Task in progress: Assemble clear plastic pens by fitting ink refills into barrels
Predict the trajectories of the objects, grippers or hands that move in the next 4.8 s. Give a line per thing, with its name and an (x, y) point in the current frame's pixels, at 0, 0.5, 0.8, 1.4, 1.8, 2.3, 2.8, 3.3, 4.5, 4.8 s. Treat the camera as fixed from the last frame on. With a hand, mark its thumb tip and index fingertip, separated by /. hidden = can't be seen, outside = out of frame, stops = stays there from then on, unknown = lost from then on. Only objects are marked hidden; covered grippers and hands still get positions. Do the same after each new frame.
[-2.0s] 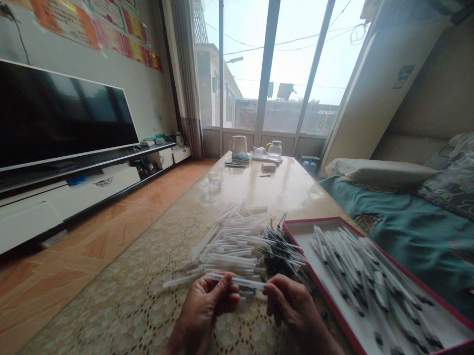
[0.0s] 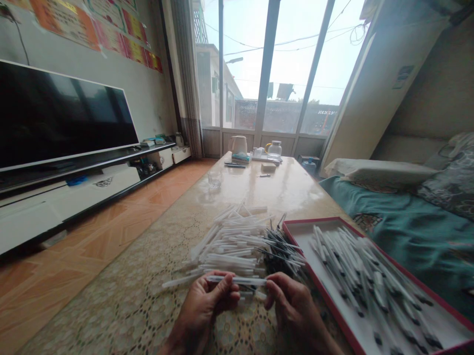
clear plastic pen: (238, 281) (238, 281) (232, 275) (234, 276) (212, 266) (225, 291) (219, 305) (176, 312) stops
clear plastic pen: hidden hidden hidden hidden hidden hidden hidden (306, 241) (246, 297) (251, 304)
left hand: (236, 275)/(233, 278) (236, 277)/(233, 279) (231, 272)/(227, 275) (231, 271)/(226, 273) (222, 264)/(215, 264) (221, 262)/(199, 246) (222, 262)/(212, 252) (228, 266)/(224, 263) (242, 280)/(232, 311) (248, 293)/(232, 324)
right hand: (267, 281)/(265, 297) (267, 280)/(265, 296) (274, 274)/(273, 271) (269, 285)/(265, 287) (303, 265)/(298, 266) (331, 264)/(329, 265) (325, 263)/(320, 257) (322, 253)/(321, 249) (255, 300)/(258, 311) (255, 309)/(260, 333)

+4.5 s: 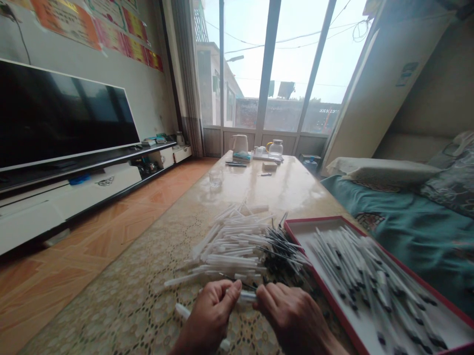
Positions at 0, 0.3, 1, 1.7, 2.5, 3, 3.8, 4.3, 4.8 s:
clear plastic pen: (248, 295) (253, 302) (287, 269) (251, 288) (241, 282) stops
left hand: (244, 279)/(234, 309) (250, 291)/(234, 322) unknown
right hand: (257, 298)/(260, 309) (257, 307)/(262, 331) (284, 278)/(289, 293) (257, 296)/(259, 309) (268, 280)/(273, 301) (268, 279)/(270, 298) (265, 280)/(268, 299) (266, 279)/(267, 297) (268, 277)/(270, 303)

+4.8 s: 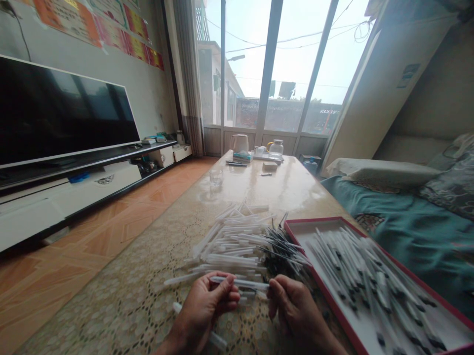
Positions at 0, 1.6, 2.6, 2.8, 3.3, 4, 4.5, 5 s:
clear plastic pen: (179, 308) (179, 308) (213, 349) hidden hidden hidden hidden hidden
clear plastic pen: (241, 283) (226, 266) hidden hidden hidden hidden hidden hidden
thin ink refill: hidden (266, 267) (286, 246) (284, 255) hidden hidden hidden hidden
pile of black-ended pens: (367, 281) (367, 281) (367, 281) (367, 281) (367, 281) (359, 279) (348, 277) (343, 280)
left hand: (240, 275)/(232, 281) (222, 266)/(220, 263) (209, 325)/(221, 339) (212, 293)/(227, 294) (232, 296)/(240, 263) (224, 279)/(225, 250) stops
right hand: (268, 277)/(270, 304) (286, 272)/(283, 276) (302, 252)/(297, 252) (301, 260)/(300, 266) (332, 300)/(318, 299) (364, 246)/(382, 257) (346, 238)/(367, 248) (317, 252)/(314, 228)

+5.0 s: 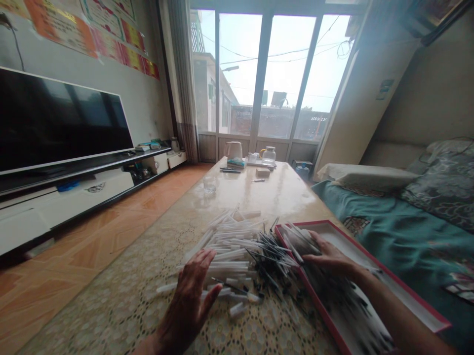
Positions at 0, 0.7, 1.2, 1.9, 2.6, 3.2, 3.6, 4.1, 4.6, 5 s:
clear plastic pen: hidden hidden hidden (243, 320) (260, 289) (238, 310) (232, 286) (229, 288) (227, 291) (228, 292)
right hand: (305, 255)/(303, 232) (307, 261)/(298, 234) (295, 256)/(289, 256) (255, 325)/(256, 334) (270, 293)/(272, 307) (243, 320)/(246, 327) (262, 292)/(263, 317) (257, 294)/(261, 320) (256, 295)/(258, 314) (259, 291)/(262, 317)

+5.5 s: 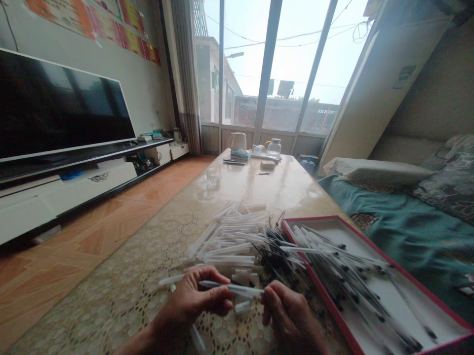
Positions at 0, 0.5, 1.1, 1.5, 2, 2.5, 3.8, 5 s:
left hand: (233, 288)/(226, 286) (234, 289)/(227, 286) (232, 289)/(227, 286) (233, 287)/(227, 285) (233, 287)/(226, 284) (232, 283)/(226, 281) (220, 278)/(227, 272) (248, 333)/(249, 303)
right hand: (265, 288)/(266, 317) (265, 289)/(267, 315) (263, 290)/(259, 297) (263, 289)/(264, 313) (261, 290)/(259, 295) (273, 284)/(267, 276) (327, 262)/(325, 254) (256, 307)/(254, 315)

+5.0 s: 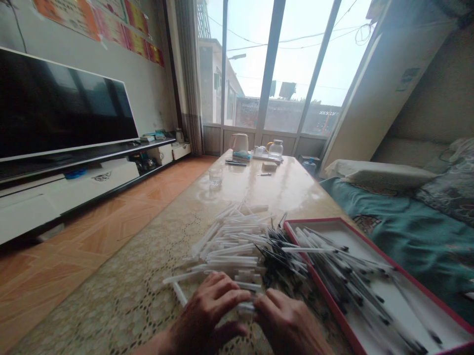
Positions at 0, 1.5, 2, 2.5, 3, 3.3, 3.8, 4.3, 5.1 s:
clear plastic pen: (248, 307) (244, 309) (243, 286) (241, 285) (241, 285) (241, 285) (241, 287) (241, 286) (239, 281)
left hand: (252, 333)/(252, 303) (251, 323)/(247, 310) (234, 287)/(228, 286) (233, 283)/(228, 286) (233, 284)/(228, 287) (232, 284)/(227, 287) (234, 285)/(228, 288) (233, 283)/(226, 288) (230, 278)/(224, 284)
right hand: (259, 307)/(257, 315) (254, 318)/(257, 329) (278, 286)/(278, 315) (271, 293)/(269, 301) (271, 293)/(267, 295) (271, 291)/(272, 307) (271, 291)/(270, 307) (273, 291)/(272, 311) (278, 289)/(274, 283)

